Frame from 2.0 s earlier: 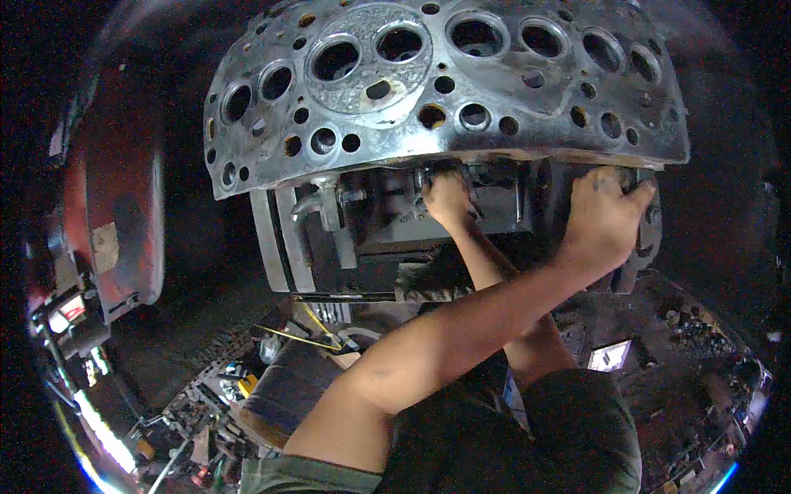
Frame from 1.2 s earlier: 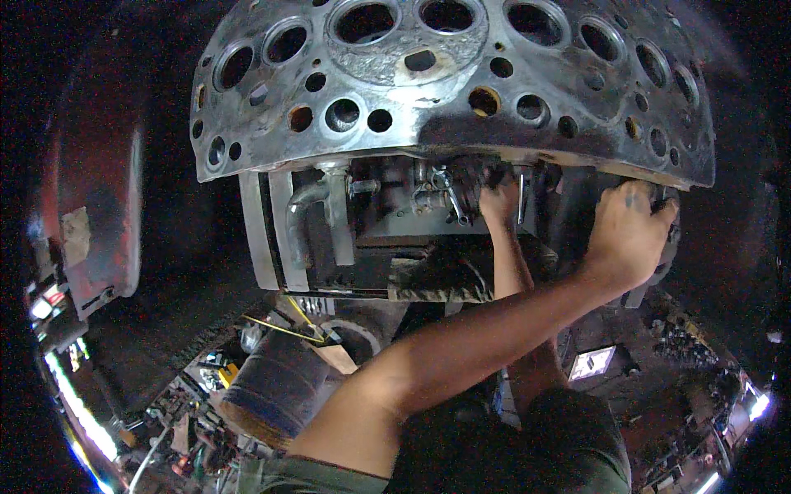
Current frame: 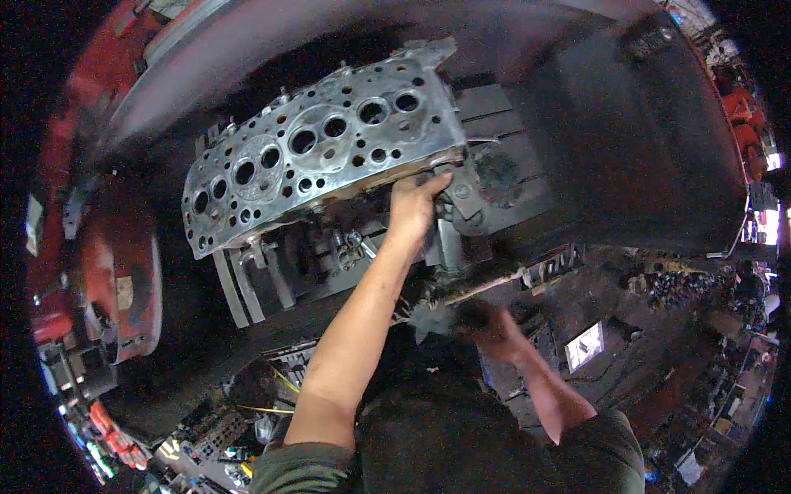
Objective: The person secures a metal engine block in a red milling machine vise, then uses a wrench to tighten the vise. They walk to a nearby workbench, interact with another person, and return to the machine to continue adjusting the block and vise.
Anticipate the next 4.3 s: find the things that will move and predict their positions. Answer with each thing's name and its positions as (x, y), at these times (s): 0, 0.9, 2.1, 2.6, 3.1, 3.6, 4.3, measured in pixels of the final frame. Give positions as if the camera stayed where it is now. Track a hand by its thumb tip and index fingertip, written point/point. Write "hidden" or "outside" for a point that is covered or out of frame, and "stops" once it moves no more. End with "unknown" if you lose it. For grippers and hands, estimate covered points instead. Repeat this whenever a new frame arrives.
flat dark steel bar: (472, 316) (472, 219) (466, 211) (468, 203) (464, 207) (463, 212) (468, 205)
thick steel ring spacer: (467, 329) (467, 236) (466, 226) (463, 222) (463, 224) (466, 225) hidden
left hand: (448, 177)/(443, 167) (427, 171)/(427, 179) (455, 232)/(428, 210) (469, 237)/(434, 205) (466, 235)/(435, 208) (462, 233)/(432, 215) (472, 235)/(437, 201)
right hand: (457, 331)/(460, 309) (482, 212)/(481, 194) (480, 223)/(467, 188) (484, 217)/(465, 189) (476, 216)/(466, 180) (480, 230)/(469, 186) (471, 218)/(467, 177)

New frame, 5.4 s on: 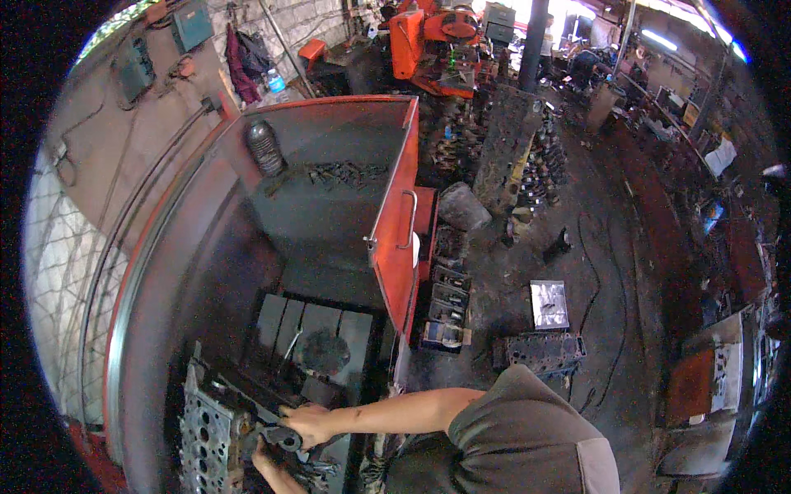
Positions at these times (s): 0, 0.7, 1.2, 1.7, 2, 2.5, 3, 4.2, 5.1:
steel strap clamp with bolt: (272, 436) (315, 453) (305, 452) (303, 452) (304, 450) (292, 443) (325, 461) outside outside
flat dark steel bar: hidden (331, 432) (326, 434) (324, 437) (329, 439) (320, 441) (345, 447) (293, 353) (259, 385)
small round steel spacer: hidden hidden hidden hidden hidden hidden hidden (293, 360) (259, 396)
left hand: (256, 434)/(268, 429) (306, 451)/(309, 447) (298, 453)/(303, 452) (308, 454)/(307, 451) (311, 453)/(308, 449) (298, 448)/(295, 446) (309, 458)/(311, 453) outside outside
right hand: (310, 454)/(282, 422) (353, 445)/(321, 418) (341, 449)/(312, 425) (337, 450)/(307, 430) (342, 449)/(308, 431) (335, 450)/(299, 426) (361, 456)/(326, 435) (297, 366)/(294, 357) (268, 395)/(246, 385)

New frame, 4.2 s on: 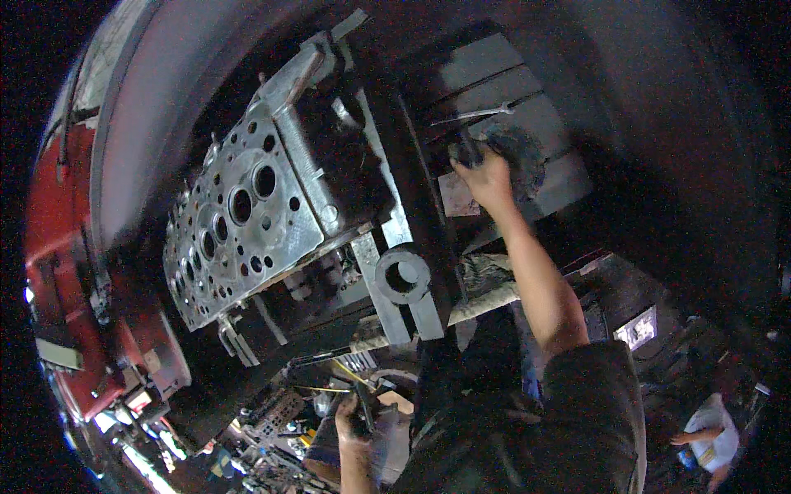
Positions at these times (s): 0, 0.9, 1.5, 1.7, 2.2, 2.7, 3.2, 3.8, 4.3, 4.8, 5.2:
steel strap clamp with bolt: (363, 405) (383, 390) (382, 386) (385, 384) (410, 384) hidden hidden (381, 371) (411, 351) (381, 285) (374, 265)
flat dark steel bar: (468, 148) (418, 210) (486, 197) (447, 215) (519, 289) (502, 325) (557, 300) (534, 290) (549, 293) (537, 296) (542, 295)
thick steel ring spacer: (403, 275) (403, 275) (403, 275) (399, 272) (484, 314) (423, 349) (393, 255) hidden hidden hidden hidden
small round steel spacer: (460, 156) (402, 225) (470, 227) (446, 235) (472, 296) (487, 332) (548, 322) (518, 311) (533, 310) (525, 311) (521, 318)
left hand: (354, 396)/(361, 389) (373, 376)/(382, 372) (374, 374)/(382, 365) (374, 373)/(382, 364) (410, 365)/(410, 362) (414, 350)/(408, 342) (394, 260)/(391, 256) (364, 351)/(367, 330) (386, 321)/(391, 309) (369, 245)/(376, 232) (356, 231)/(357, 218)
right hand: (458, 166)/(464, 151) (418, 236)/(389, 189) (458, 226)/(461, 214) (413, 264)/(429, 233) (493, 320)/(496, 297) (482, 342)/(491, 330) (543, 328)/(541, 312) (512, 320)/(513, 300) (527, 316)/(530, 298) (515, 320)/(521, 301) (501, 339)/(512, 310)

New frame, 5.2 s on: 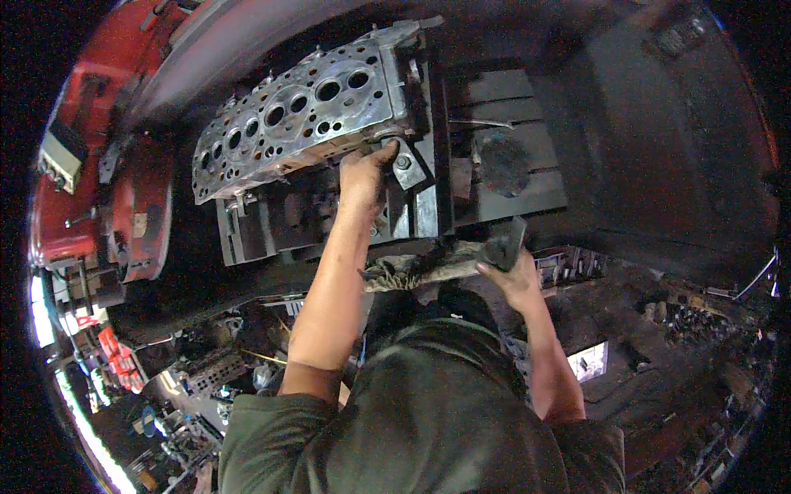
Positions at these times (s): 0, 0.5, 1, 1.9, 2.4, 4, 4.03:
flat dark steel bar: (515, 238) (447, 173) (451, 174) (427, 211) (411, 244) (432, 195) (431, 192)
small round steel spacer: (497, 253) (429, 194) (430, 191) (423, 191) (418, 190) hidden hidden
left hand: (395, 144)/(394, 141) (396, 147)/(394, 152) (397, 147)/(395, 143) (399, 143)/(397, 146) (397, 258)/(393, 246) (401, 154)/(400, 157) (401, 153)/(401, 156)
right hand: (478, 269)/(489, 250) (411, 203)/(444, 161) (414, 199)/(440, 159) (436, 229)/(438, 198) (423, 251)/(431, 233) (443, 179)/(445, 175) (443, 177)/(445, 174)

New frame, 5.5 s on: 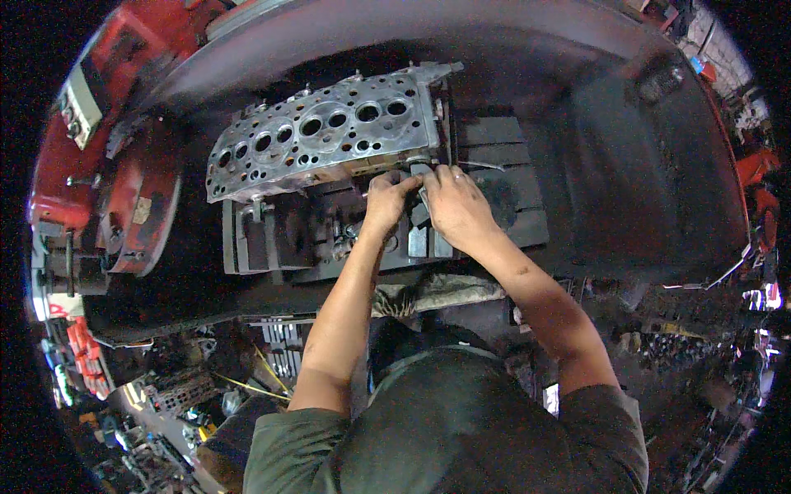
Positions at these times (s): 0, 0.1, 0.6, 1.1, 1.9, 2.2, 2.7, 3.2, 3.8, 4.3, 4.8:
steel strap clamp with bolt: (421, 174) (420, 172) (421, 175) (424, 173) (431, 174) (446, 174) (425, 184) stops
flat dark steel bar: (421, 211) (420, 212) (424, 213) (423, 213) (434, 212) (435, 210) (438, 207) stops
left hand: (416, 179)/(415, 184) (415, 179)/(414, 183) (414, 176)/(421, 177) (417, 177)/(428, 174) (433, 176)/(437, 172) (448, 178)/(446, 178) (377, 240)/(371, 225) (251, 241)/(229, 228) (249, 242)/(228, 230) (250, 244)/(230, 231) (250, 248)/(231, 236)
right hand: (432, 195)/(435, 179) (429, 189)/(435, 178) (432, 192)/(443, 186) (429, 189)/(445, 182) (442, 191)/(454, 179) (451, 186)/(460, 185) (433, 190)/(455, 191) (365, 272)/(375, 260) (365, 261)/(372, 260) (367, 254)/(371, 251) (359, 204)/(368, 201)

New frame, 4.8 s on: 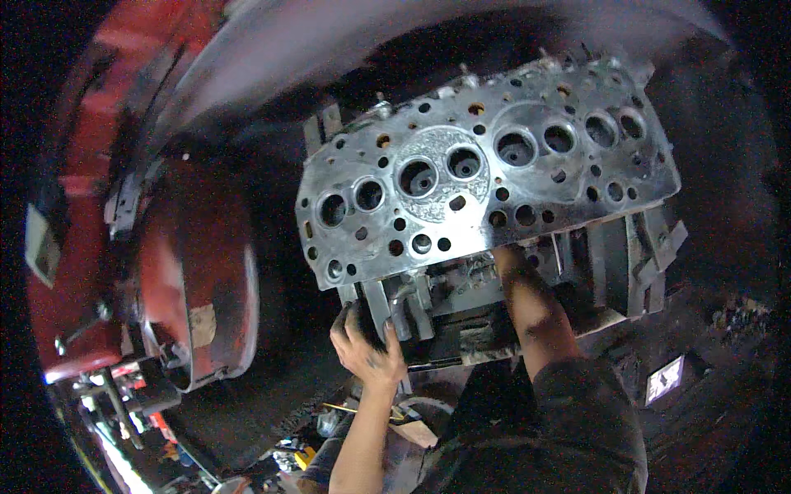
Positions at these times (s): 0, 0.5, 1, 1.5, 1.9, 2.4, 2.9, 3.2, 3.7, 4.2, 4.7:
dark strap clamp with long bolt: hidden hidden hidden hidden (514, 351) (525, 393) (492, 410) (423, 398) (389, 364) (373, 350) (361, 336)
left hand: (389, 322)/(352, 307) (388, 318)/(350, 304) (395, 319)/(358, 308) (409, 304)/(373, 288) (474, 333)/(488, 302) (494, 388)/(471, 379) (457, 408)/(421, 401) (370, 393)/(339, 370) (347, 347)/(317, 316) (334, 335)/(312, 308) (321, 317)/(310, 293)
right hand: (483, 213)/(490, 208) (468, 218)/(479, 204) (470, 227)/(474, 216) (492, 280)/(490, 264) (501, 411)/(497, 377) (542, 409)/(553, 387) (518, 416)/(509, 394) (469, 405)/(471, 374) (420, 378)/(434, 349) (411, 369)/(411, 344) (408, 366)/(398, 332)

